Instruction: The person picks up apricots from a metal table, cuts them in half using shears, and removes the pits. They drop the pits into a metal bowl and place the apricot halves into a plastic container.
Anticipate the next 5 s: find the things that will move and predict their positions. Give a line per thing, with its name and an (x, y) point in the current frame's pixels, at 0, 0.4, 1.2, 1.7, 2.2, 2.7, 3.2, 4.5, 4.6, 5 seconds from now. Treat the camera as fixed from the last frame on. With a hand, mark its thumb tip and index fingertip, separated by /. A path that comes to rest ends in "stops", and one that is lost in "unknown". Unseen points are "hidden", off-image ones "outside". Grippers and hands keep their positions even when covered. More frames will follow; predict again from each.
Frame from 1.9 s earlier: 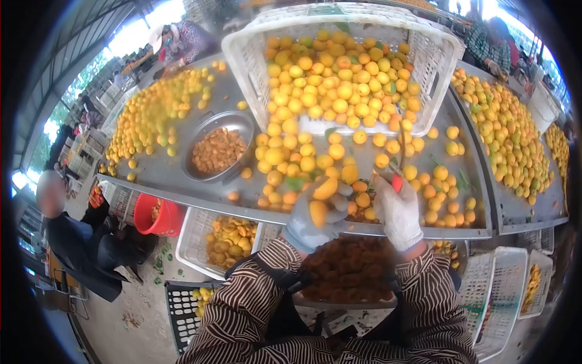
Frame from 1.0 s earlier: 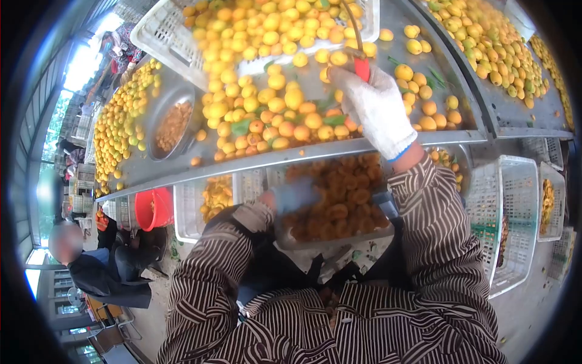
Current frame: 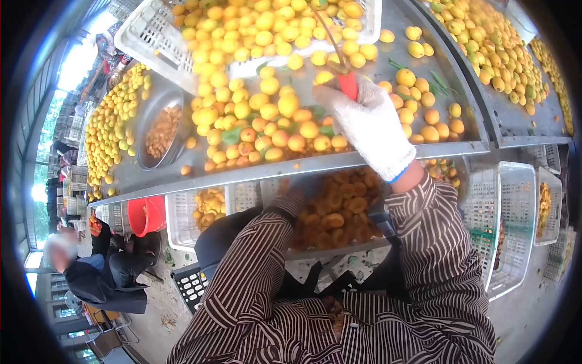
red-handled curved cutting tool: (346, 76) (347, 72) (343, 73) (342, 76) (334, 77) (302, 119) (301, 123) (340, 71) (342, 71) (349, 70)
left hand: (325, 183)/(322, 174) (296, 173)/(296, 168) (311, 189)/(317, 185) (317, 188)/(321, 181) (312, 184)/(316, 171) (246, 119)/(292, 129) (176, 119)/(187, 114) (267, 53)/(243, 38) (272, 52)/(245, 36) (268, 45)/(263, 44)
right hand: (322, 95)/(322, 93) (324, 91)/(323, 89) (320, 92)/(321, 92) (318, 91)/(322, 95) (313, 98)/(318, 102) (280, 141)/(291, 130) (286, 140)/(306, 128) (317, 85)/(319, 87) (318, 84)/(319, 88) (325, 83)/(327, 87)

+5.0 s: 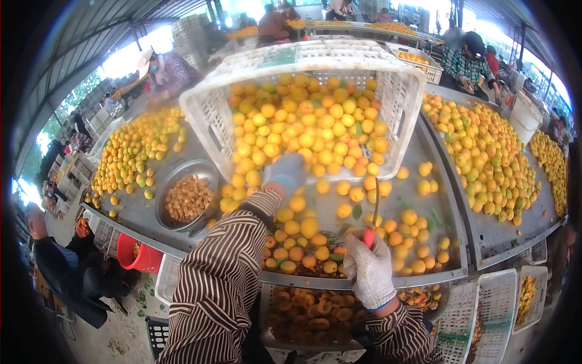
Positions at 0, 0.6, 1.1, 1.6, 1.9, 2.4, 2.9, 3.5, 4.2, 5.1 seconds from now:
red-handled curved cutting tool: (370, 230) (358, 236) (358, 243) (360, 243) (380, 235) (388, 232) (332, 284) (375, 258) (317, 263) (319, 270)
orange apricot: (389, 226) (389, 226) (389, 226) (389, 226) (389, 226) (389, 226) (389, 226) (385, 212) (296, 250) (299, 263)
left hand: (306, 170)/(302, 166) (329, 189)/(330, 170) (371, 193)/(383, 179) (362, 208)/(372, 203) (331, 195)/(338, 189) (258, 225)/(264, 216) (385, 224)/(388, 210) (384, 223)/(387, 209) (299, 263)/(307, 236) (301, 272)/(305, 250)
right hand: (351, 238)/(351, 239) (340, 244)/(339, 244) (340, 246)/(339, 243) (343, 246)/(343, 245) (360, 235)/(357, 235) (365, 232)/(365, 232) (322, 290)/(327, 269) (358, 261)/(368, 245) (306, 273)/(310, 261) (301, 274)/(305, 264)

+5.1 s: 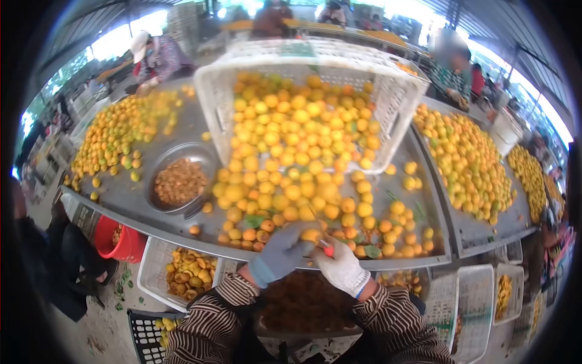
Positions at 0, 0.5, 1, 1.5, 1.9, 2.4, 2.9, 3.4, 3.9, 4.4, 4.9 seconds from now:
red-handled curved cutting tool: (325, 247) (325, 233) (335, 232) (318, 236) (326, 235) (324, 241) (322, 244) (322, 241) (320, 239) (316, 245) (315, 244)
orange apricot: (311, 236) (309, 232) (300, 219) (300, 222) (295, 215) (288, 215) (288, 217) (286, 220) (298, 218) (287, 212) (288, 213)
left hand: (313, 245)/(316, 225) (308, 239)/(315, 222) (294, 225)/(309, 205) (304, 234)/(306, 206) (285, 216)/(302, 201) (287, 222)/(298, 201) (284, 225)/(295, 207) (295, 233)/(298, 203) (294, 229)/(301, 208) (290, 225)/(292, 200) (293, 225)/(291, 202)
right hand: (309, 250)/(309, 242) (310, 252)/(306, 261) (318, 249)/(315, 250) (314, 247)/(310, 250) (322, 243)/(316, 243) (316, 253)/(320, 255) (313, 256)/(318, 259) (312, 251)/(315, 258) (314, 246)/(309, 254) (309, 254)/(307, 259) (306, 252)/(313, 252)

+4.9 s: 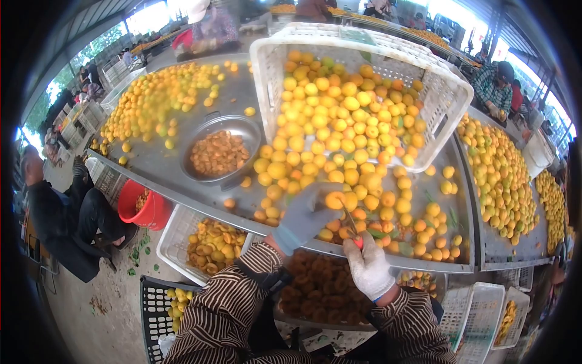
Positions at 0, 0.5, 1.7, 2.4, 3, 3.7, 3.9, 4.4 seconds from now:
red-handled curved cutting tool: (356, 236) (354, 239) (352, 236) (356, 240) (374, 223) (387, 216) (388, 215) (383, 217)
orange apricot: (336, 200) (333, 202) (338, 206) (339, 202) (359, 222) (368, 227) (368, 230) (361, 230)
left hand: (339, 213)/(339, 190) (335, 215)/(335, 192) (340, 203)/(349, 196) (338, 203)/(347, 196) (353, 215)/(361, 223) (358, 228)/(364, 207) (362, 235)/(370, 211) (357, 226)/(366, 216)
right hand: (347, 243)/(353, 244) (344, 247)/(350, 242) (340, 244)/(343, 244) (341, 243)/(346, 237) (356, 230)/(360, 217) (372, 225)/(369, 233) (379, 220)/(372, 231) (370, 223)/(365, 231)

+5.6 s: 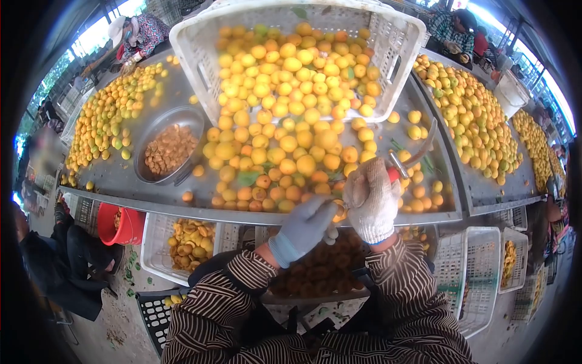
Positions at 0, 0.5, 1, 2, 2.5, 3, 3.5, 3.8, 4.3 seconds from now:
red-handled curved cutting tool: (400, 167) (393, 173) (348, 189) (387, 158) (398, 163) (309, 219) (319, 234) (352, 231) (372, 209)
orange apricot: (337, 211) (333, 219) (313, 206) (321, 240) hidden hidden hidden hidden hidden
left hand: (333, 207)/(339, 206) (330, 204)/(341, 216) (307, 192)/(321, 195) (322, 221)/(331, 230) (327, 229)/(329, 231) (293, 216)/(305, 213) (247, 110)/(258, 119) (389, 179)/(396, 165) (395, 176)/(397, 162)
right hand: (372, 160)/(368, 178) (367, 165)/(360, 188) (326, 189)/(324, 184) (359, 169)/(354, 169) (374, 172)/(368, 177) (302, 236)/(317, 222) (324, 238)/(322, 214) (347, 233)/(349, 203) (366, 210)/(371, 188)

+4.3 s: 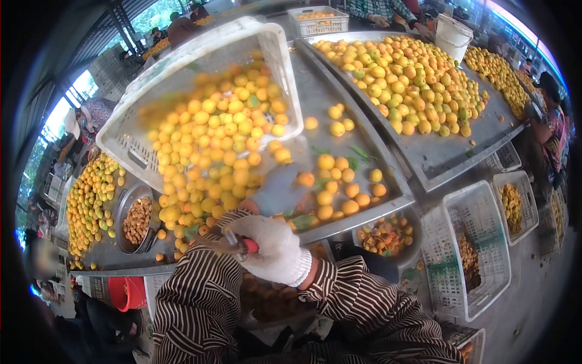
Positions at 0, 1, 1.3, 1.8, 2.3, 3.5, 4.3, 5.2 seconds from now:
red-handled curved cutting tool: (239, 245) (231, 234) (234, 241) (231, 243) (215, 239) (232, 247) (227, 248) (224, 230)
red-blushed orange apricot: (306, 179) (212, 235) (211, 240) (209, 244) (191, 239) (182, 232) (197, 232) (212, 237)
left hand: (306, 189)/(306, 174) (219, 247)/(213, 220) (218, 251)/(214, 227) (219, 256)/(212, 232) (191, 252)/(206, 229) (177, 236)/(190, 218) (195, 235)/(207, 223) (198, 229)/(218, 225)
right hand: (237, 246)/(228, 229) (227, 244)/(230, 236) (231, 246)/(234, 235) (226, 250)/(229, 240) (209, 266)/(210, 269) (227, 256)/(235, 247) (227, 256)/(235, 249) (208, 245)/(217, 228)

